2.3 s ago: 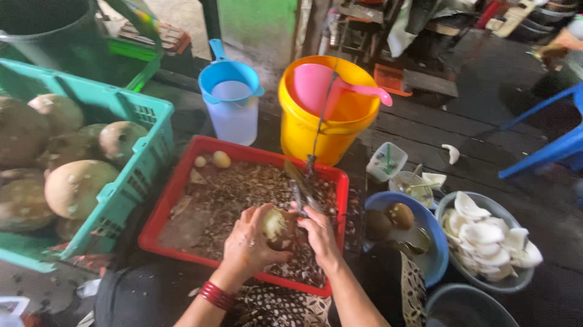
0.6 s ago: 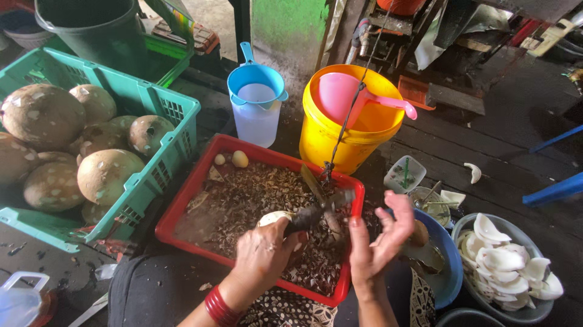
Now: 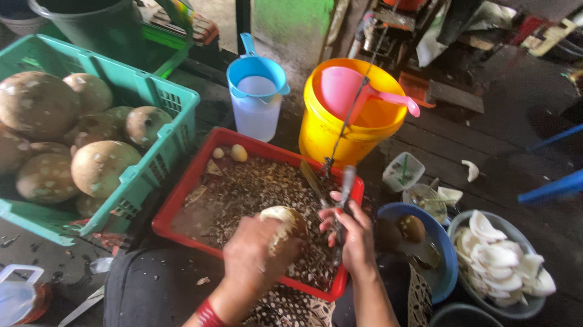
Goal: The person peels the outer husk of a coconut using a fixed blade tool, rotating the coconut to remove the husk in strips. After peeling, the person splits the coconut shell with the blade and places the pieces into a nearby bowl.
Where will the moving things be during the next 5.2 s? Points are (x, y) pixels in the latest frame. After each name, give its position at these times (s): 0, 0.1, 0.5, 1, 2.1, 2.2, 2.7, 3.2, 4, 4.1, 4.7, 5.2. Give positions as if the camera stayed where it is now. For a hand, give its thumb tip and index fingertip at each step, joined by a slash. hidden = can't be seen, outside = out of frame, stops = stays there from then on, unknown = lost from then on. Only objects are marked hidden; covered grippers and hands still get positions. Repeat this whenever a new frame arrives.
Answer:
metal hand peeler: (344, 204) (328, 188) (306, 210) hidden (277, 224) (307, 204) (293, 208) (278, 211) (300, 205) (301, 204) (302, 203) (305, 212)
left hand: (295, 246)/(286, 226) (276, 238)/(259, 198) (291, 257)/(268, 200) (292, 254)/(282, 206) (295, 246)/(286, 204) (293, 254)/(288, 205) (294, 255)/(287, 208) (296, 253)/(288, 204) (291, 262)/(291, 210) (293, 256)/(291, 208) (288, 266)/(279, 208) (300, 262)/(289, 206)
right hand: (340, 210)/(333, 195) (330, 209)/(319, 202) (310, 213)/(300, 208) (298, 223)/(297, 213) (296, 232)/(291, 218) (301, 218)/(296, 208) (296, 223)/(296, 212) (292, 217)/(292, 202) (294, 208)/(287, 209) (291, 220)/(289, 214) (309, 212)/(298, 214) (306, 217)/(302, 206)

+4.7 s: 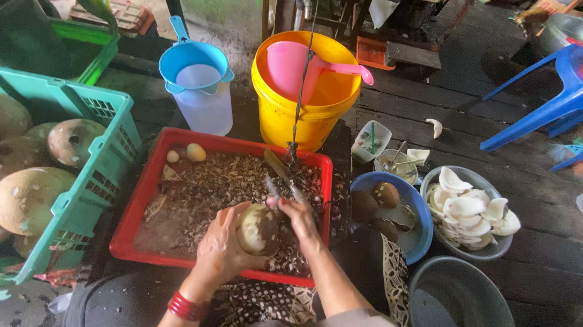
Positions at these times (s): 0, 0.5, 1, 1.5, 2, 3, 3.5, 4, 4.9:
metal hand peeler: (273, 193) (274, 203) (270, 200) (266, 197) (243, 224) (264, 197) hidden hidden (283, 188)
left hand: (265, 262)/(247, 204) (277, 255)/(257, 200) (274, 252)/(263, 201) (275, 253)/(259, 201) (274, 237)/(258, 198) (273, 258)/(256, 205) (275, 253)/(260, 205) (277, 241)/(256, 195) (279, 244)/(241, 203)
right hand: (282, 201)/(272, 204) (276, 208)/(271, 198) (264, 222)/(263, 212) (275, 208)/(269, 202) (256, 232)/(254, 219) (258, 204)/(251, 199) (268, 218)/(271, 211) (277, 207)/(272, 202) (281, 203)/(272, 203)

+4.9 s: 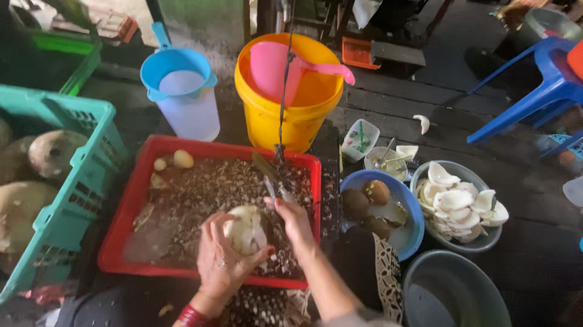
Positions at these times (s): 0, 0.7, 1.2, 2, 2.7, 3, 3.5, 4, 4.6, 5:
partly peeled coconut: (246, 231) (246, 228) (244, 223) (248, 228) (251, 224) (249, 222) (246, 225) (258, 234) (246, 225) (251, 228)
metal hand peeler: (271, 192) (263, 193) (257, 194) (261, 192) (264, 191) (259, 198) (236, 217) (276, 190) (262, 195) hidden
left hand: (270, 248)/(229, 210) (265, 242)/(249, 198) (259, 248)/(242, 204) (266, 245)/(246, 199) (271, 246)/(243, 198) (265, 238)/(251, 203) (271, 230)/(257, 199) (261, 251)/(261, 205) (262, 245)/(236, 199) (265, 245)/(243, 199)
right hand: (271, 207)/(262, 207) (260, 206)/(254, 200) (262, 207)/(264, 211) (257, 210)/(255, 201) (274, 204)/(266, 202) (265, 211)/(259, 211) (262, 216)/(258, 201) (276, 198)/(272, 193) (270, 209)/(262, 202) (265, 216)/(257, 206)

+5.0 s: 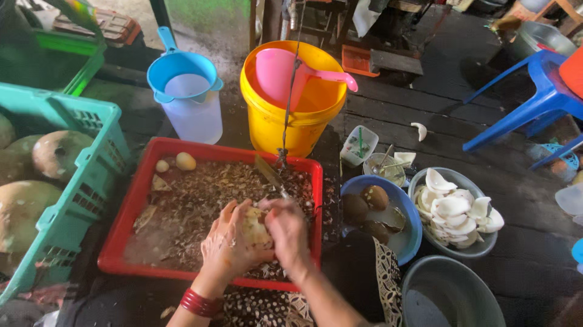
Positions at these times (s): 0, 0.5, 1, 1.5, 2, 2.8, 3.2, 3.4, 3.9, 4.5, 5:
metal hand peeler: hidden hidden hidden (270, 203) (253, 213) (270, 197) (272, 194) (277, 193) (278, 193) (273, 196) (273, 189)
left hand: (268, 247)/(248, 201) (269, 245)/(254, 205) (271, 253)/(256, 203) (273, 257)/(257, 203) (271, 250)/(257, 205) (271, 254)/(260, 209) (267, 255)/(231, 204) (263, 261)/(239, 209) (268, 261)/(235, 209) (261, 266)/(231, 206) (262, 253)/(241, 212)
right hand: (269, 219)/(262, 209) (259, 223)/(257, 211) (264, 207)/(261, 207) (271, 214)/(265, 211) (267, 222)/(265, 216) (276, 207)/(268, 206) (280, 208)/(271, 205) (280, 207)/(271, 201) (280, 206)/(272, 201) (279, 208)/(271, 205) (272, 210)/(267, 211)

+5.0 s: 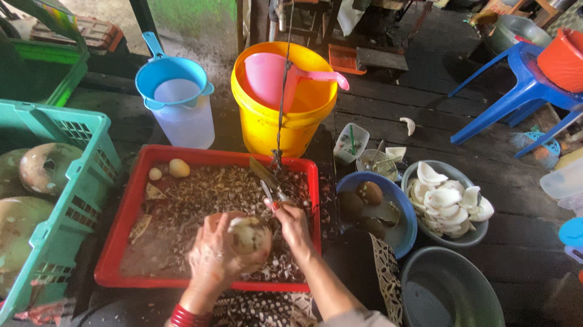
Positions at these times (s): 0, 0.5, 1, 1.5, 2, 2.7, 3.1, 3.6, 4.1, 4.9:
metal hand peeler: (268, 193) (229, 217) (256, 199) (250, 230) (258, 198) (250, 221) (256, 213) (266, 196) (264, 217) (256, 198)
left hand: (260, 258)/(237, 218) (264, 251)/(242, 213) (262, 260)/(250, 214) (266, 248)/(252, 214) (264, 262)/(256, 218) (263, 246)/(249, 207) (263, 258)/(249, 213) (264, 260)/(256, 207) (266, 252)/(247, 204) (265, 260)/(250, 215)
right hand: (268, 214)/(263, 216) (251, 225)/(251, 215) (259, 210)/(255, 212) (257, 227)/(256, 226) (262, 215)/(256, 213) (259, 225)/(257, 215) (260, 221)/(254, 218) (276, 206)/(266, 202) (266, 216)/(257, 213) (263, 220)/(259, 217)

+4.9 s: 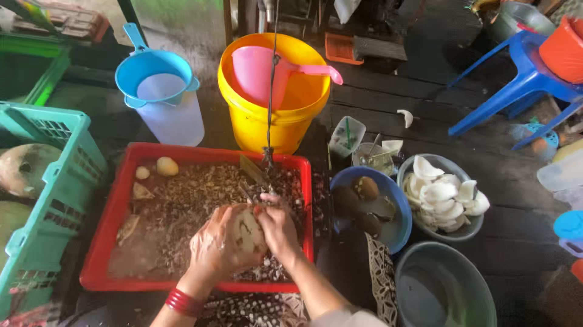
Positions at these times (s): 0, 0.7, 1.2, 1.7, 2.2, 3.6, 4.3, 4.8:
partly peeled coconut: (244, 233) (248, 241) (245, 243) (240, 245) (239, 236) (245, 241) (240, 245) (246, 238)
metal hand peeler: (250, 199) (255, 204) (271, 200) (264, 204) hidden (256, 206) (237, 227) (264, 206)
left hand: (259, 262)/(243, 217) (258, 265)/(243, 212) (265, 258)/(228, 220) (262, 275)/(215, 216) (253, 250)/(237, 205) (263, 263)/(228, 222) (254, 255)/(238, 214) (260, 257)/(239, 211)
right hand: (257, 221)/(253, 218) (262, 218)/(255, 224) (272, 214)/(264, 209) (273, 215)/(260, 214) (252, 231)/(252, 227) (269, 216)/(259, 214) (250, 233)/(246, 225) (259, 215)/(257, 219)

